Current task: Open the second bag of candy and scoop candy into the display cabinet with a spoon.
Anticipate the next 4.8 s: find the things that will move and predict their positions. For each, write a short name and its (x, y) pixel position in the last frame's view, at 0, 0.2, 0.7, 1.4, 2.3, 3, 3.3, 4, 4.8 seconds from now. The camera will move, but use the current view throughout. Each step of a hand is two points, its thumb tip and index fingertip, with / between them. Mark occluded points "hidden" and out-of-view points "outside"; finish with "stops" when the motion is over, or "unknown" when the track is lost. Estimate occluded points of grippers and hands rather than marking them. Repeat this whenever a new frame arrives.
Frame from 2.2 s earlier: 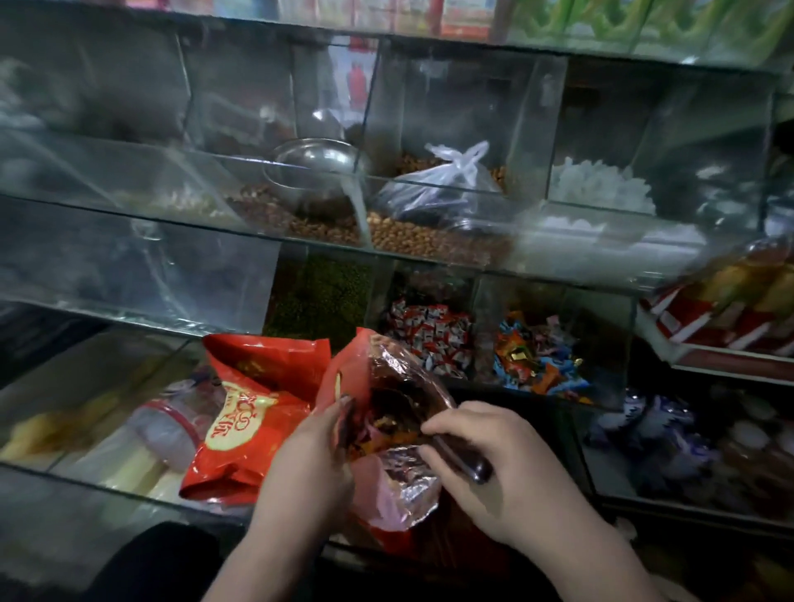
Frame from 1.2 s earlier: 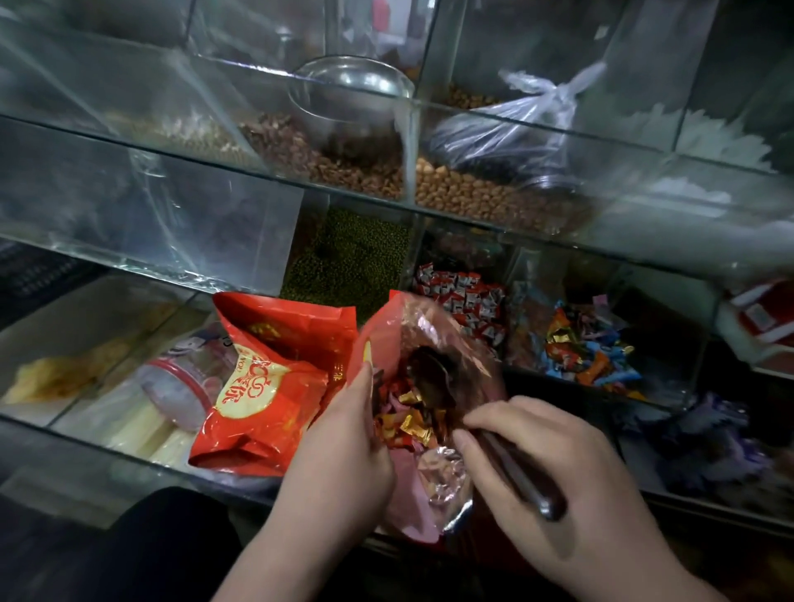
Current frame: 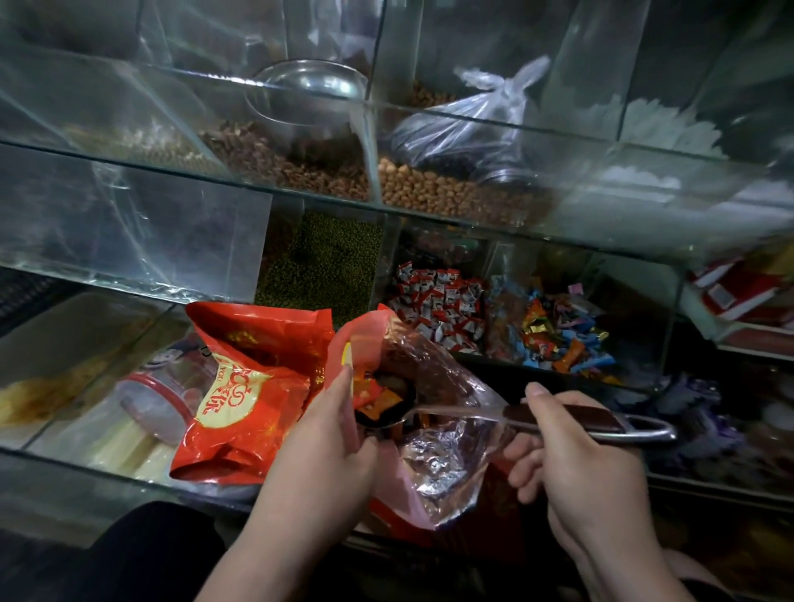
metal spoon with dark brown handle: (511, 416) (528, 417) (595, 456) outside (647, 361) (524, 406) (459, 430) (432, 374) (490, 404)
red candy bag with open foil lining: (412, 425) (408, 428) (398, 399) (398, 399) (398, 399) (398, 399) (387, 427) (387, 422) (405, 422)
left hand: (376, 432)/(348, 346) (380, 430)/(340, 346) (437, 384)/(399, 345) (576, 319)/(568, 281) (561, 308)/(566, 282) (412, 350)/(417, 317) (344, 414)/(349, 374) (340, 433)/(351, 359) (350, 430)/(355, 352)
right hand: (532, 383)/(518, 419) (559, 388)/(549, 426) (597, 419)/(605, 445) outside (625, 346)/(624, 336) unknown

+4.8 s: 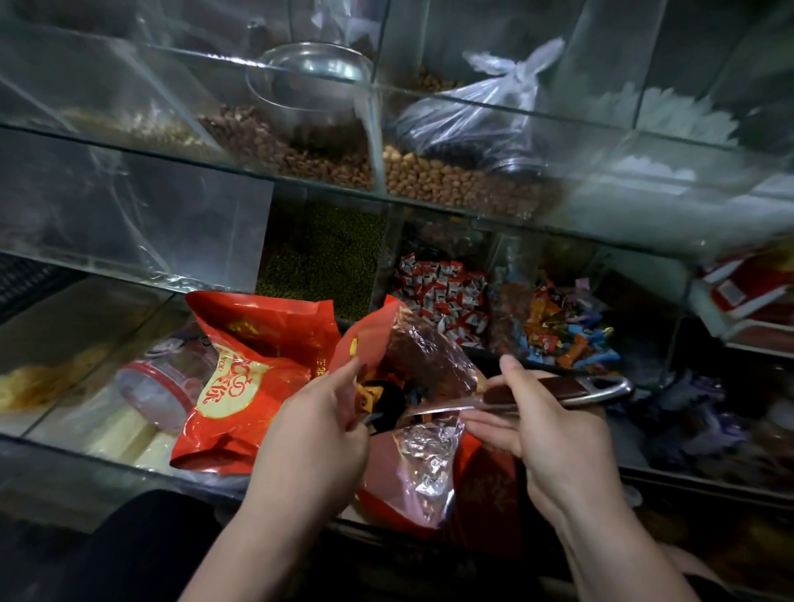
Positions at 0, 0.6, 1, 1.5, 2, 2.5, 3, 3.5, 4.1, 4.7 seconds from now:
metal spoon with dark brown handle: (494, 398) (569, 423) (669, 455) outside (667, 358) outside (572, 418) (411, 423) (486, 389) (500, 399)
red candy bag with open foil lining: (407, 416) (447, 394) (447, 394) (447, 394) (447, 394) (447, 394) (447, 394) (418, 401) (417, 419) (426, 417)
left hand: (351, 423)/(357, 344) (440, 403)/(433, 352) (455, 366)/(422, 327) (576, 305)/(569, 284) (577, 299)/(571, 276) (637, 278)/(594, 250) (409, 378)/(392, 334) (377, 428)/(382, 359) (372, 430)/(376, 350) (372, 419)/(375, 337)
right hand: (497, 360)/(484, 382) (534, 417)/(544, 407) (604, 442)/(638, 441) outside (640, 342)/(647, 342) (751, 360)/(790, 366) (525, 411)/(536, 411) (400, 421)/(410, 415) (457, 381)/(453, 384) (503, 367)/(499, 385)

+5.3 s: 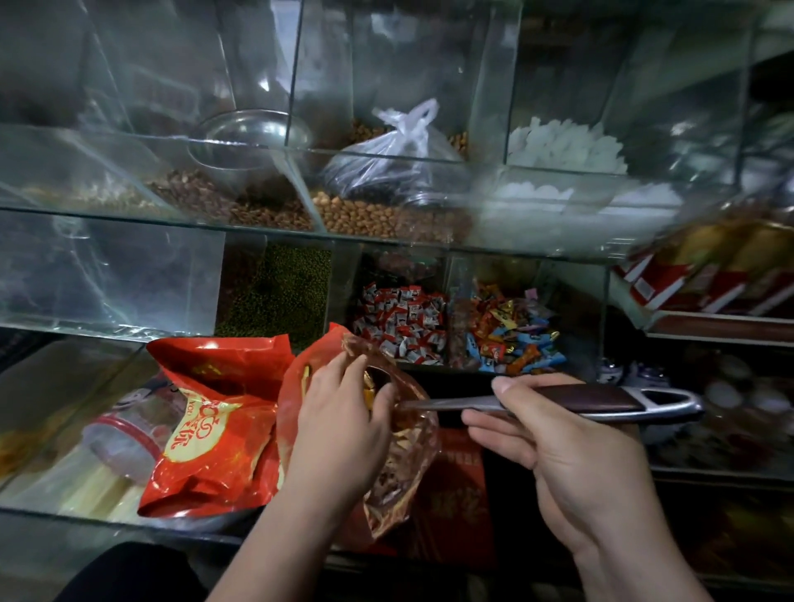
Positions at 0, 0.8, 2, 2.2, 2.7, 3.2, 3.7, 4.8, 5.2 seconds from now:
metal spoon with dark brown handle: (533, 400) (706, 347) (580, 430) (399, 435) (409, 399) (463, 408) (461, 426) (719, 405) (622, 350)
red candy bag with open foil lining: (370, 428) (370, 428) (370, 428) (335, 443) (328, 430) (351, 434) (366, 402) stops
left hand: (388, 379)/(360, 349) (502, 291)/(499, 269) (329, 410)/(310, 374) (307, 465)/(320, 396) (294, 447)/(303, 387) (323, 433)/(299, 370) (340, 422)/(299, 362) (508, 314)/(492, 302) (540, 306)/(520, 299)
right hand: (492, 379)/(493, 386) (648, 316)/(658, 319) (485, 430)/(461, 398) (378, 456)/(365, 448) (375, 398)/(372, 399) (425, 384)/(424, 395) (457, 399)/(456, 407) (644, 348)/(650, 362) (586, 327)/(592, 322)

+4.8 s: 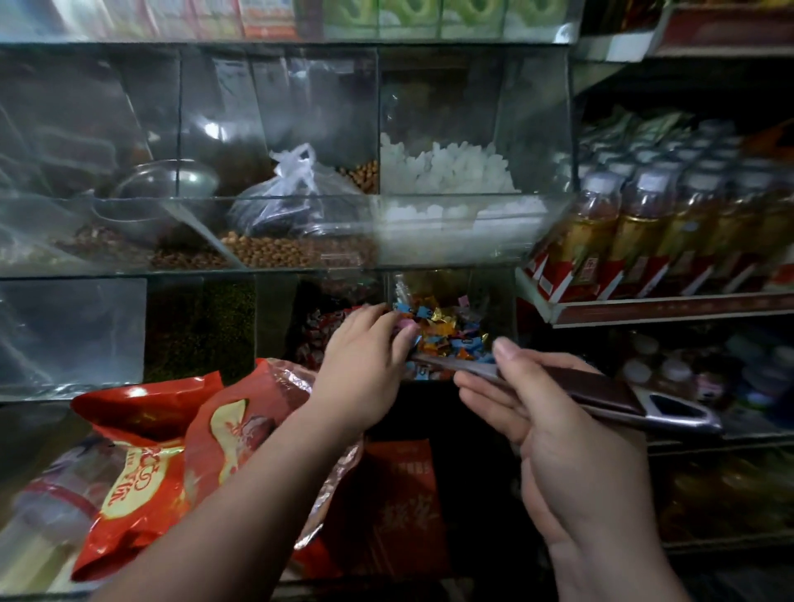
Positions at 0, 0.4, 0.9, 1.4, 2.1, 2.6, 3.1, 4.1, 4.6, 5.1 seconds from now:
metal spoon with dark brown handle: (552, 384) (509, 345) (513, 364) (441, 399) (306, 433) (328, 420) (366, 411) (412, 419) (430, 426) (545, 356)
red candy bag with open foil lining: (258, 434) (258, 434) (258, 434) (258, 434) (249, 460) (266, 458) (270, 460) (250, 439) stops
left hand: (410, 326)/(402, 315) (457, 312)/(443, 308) (471, 297)/(469, 318) (256, 396)/(263, 385) (215, 478)/(202, 412) (248, 477)/(251, 418) (240, 472)/(219, 409) (323, 412)/(290, 382) (317, 398)/(310, 379) (413, 307)/(412, 304)
right hand: (494, 343)/(499, 354) (479, 328)/(481, 323) (482, 346)/(479, 342) (387, 404)/(371, 417) (284, 443)/(279, 447) (293, 413)/(316, 439) (338, 393)/(333, 405) (370, 386)/(373, 400) (386, 420)/(389, 414) (495, 338)/(504, 331)

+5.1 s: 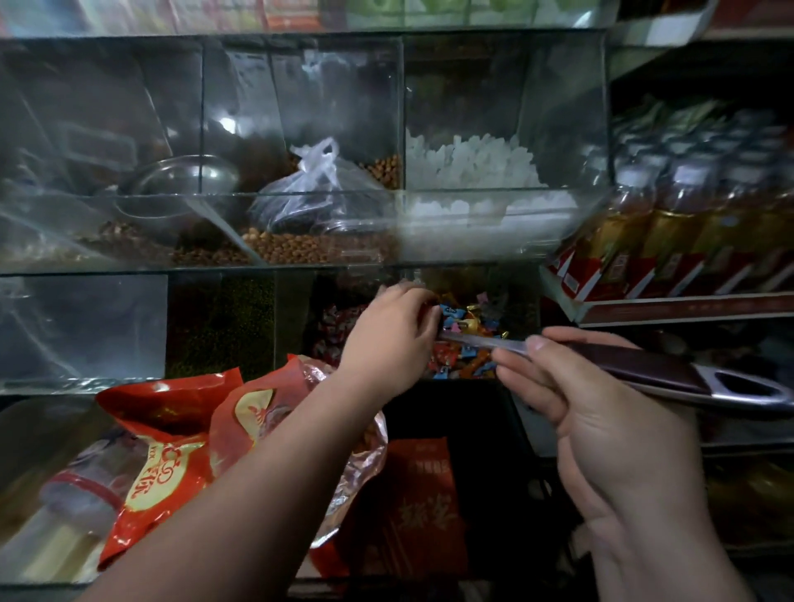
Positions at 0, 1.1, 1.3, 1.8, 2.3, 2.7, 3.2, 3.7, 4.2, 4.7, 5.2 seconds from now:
metal spoon with dark brown handle: (583, 360) (567, 368) (505, 388) (314, 446) (351, 423) (378, 440) (404, 440) (431, 434) (509, 375) (627, 341) (532, 345)
red candy bag with open foil lining: (279, 428) (279, 428) (279, 428) (270, 452) (271, 462) (288, 465) (290, 455) stops
left hand: (436, 305)/(434, 302) (439, 322)/(417, 277) (362, 369)/(339, 314) (267, 453)/(254, 401) (264, 474)/(262, 404) (274, 469)/(264, 396) (311, 438)/(307, 408) (333, 410)/(320, 389) (352, 350)/(353, 340) (494, 294)/(493, 282) (483, 281)/(469, 270)
right hand: (528, 340)/(539, 333) (518, 368)/(519, 373) (442, 395)/(432, 421) (289, 454)/(285, 464) (313, 404)/(319, 429) (377, 407)/(367, 425) (375, 433)/(380, 425) (394, 427)/(396, 431) (449, 359)/(465, 360) (573, 312)/(579, 313) (504, 332)/(502, 327)

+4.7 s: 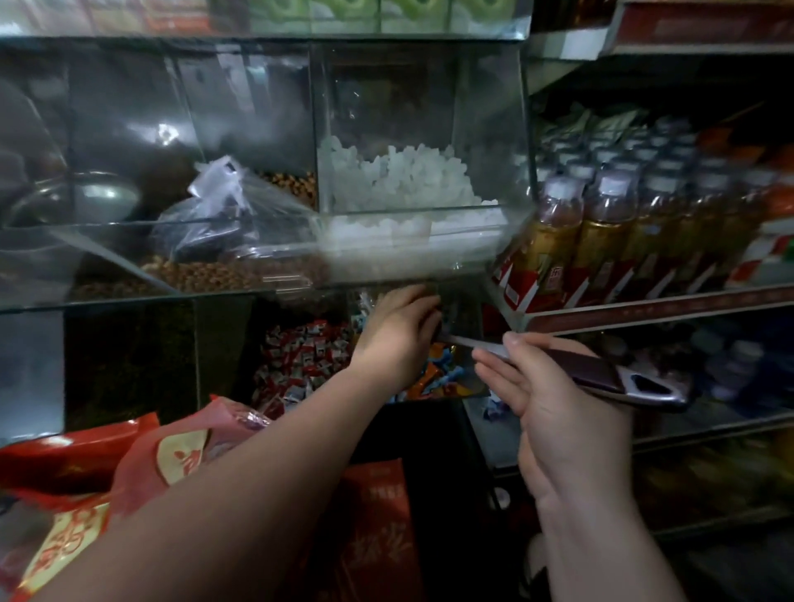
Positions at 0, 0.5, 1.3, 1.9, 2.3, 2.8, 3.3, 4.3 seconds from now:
metal spoon with dark brown handle: (558, 365) (466, 374) (295, 525) (281, 476) (304, 458) (360, 461) (389, 477) (473, 394)
red candy bag with open foil lining: (186, 459) (186, 459) (186, 459) (175, 520) (188, 523) (193, 510) stops
left hand: (434, 312)/(434, 298) (422, 298)/(410, 285) (161, 511)/(141, 478) (162, 550)/(168, 459) (171, 530)/(160, 456) (209, 496)/(203, 453) (270, 451)/(241, 414) (400, 357)/(399, 344)
right hand: (506, 335)/(511, 337) (437, 360)/(434, 356) (239, 519)/(264, 511) (239, 478)/(247, 490) (269, 439)/(253, 459) (326, 435)/(322, 444) (353, 479)/(358, 468) (449, 383)/(446, 385)

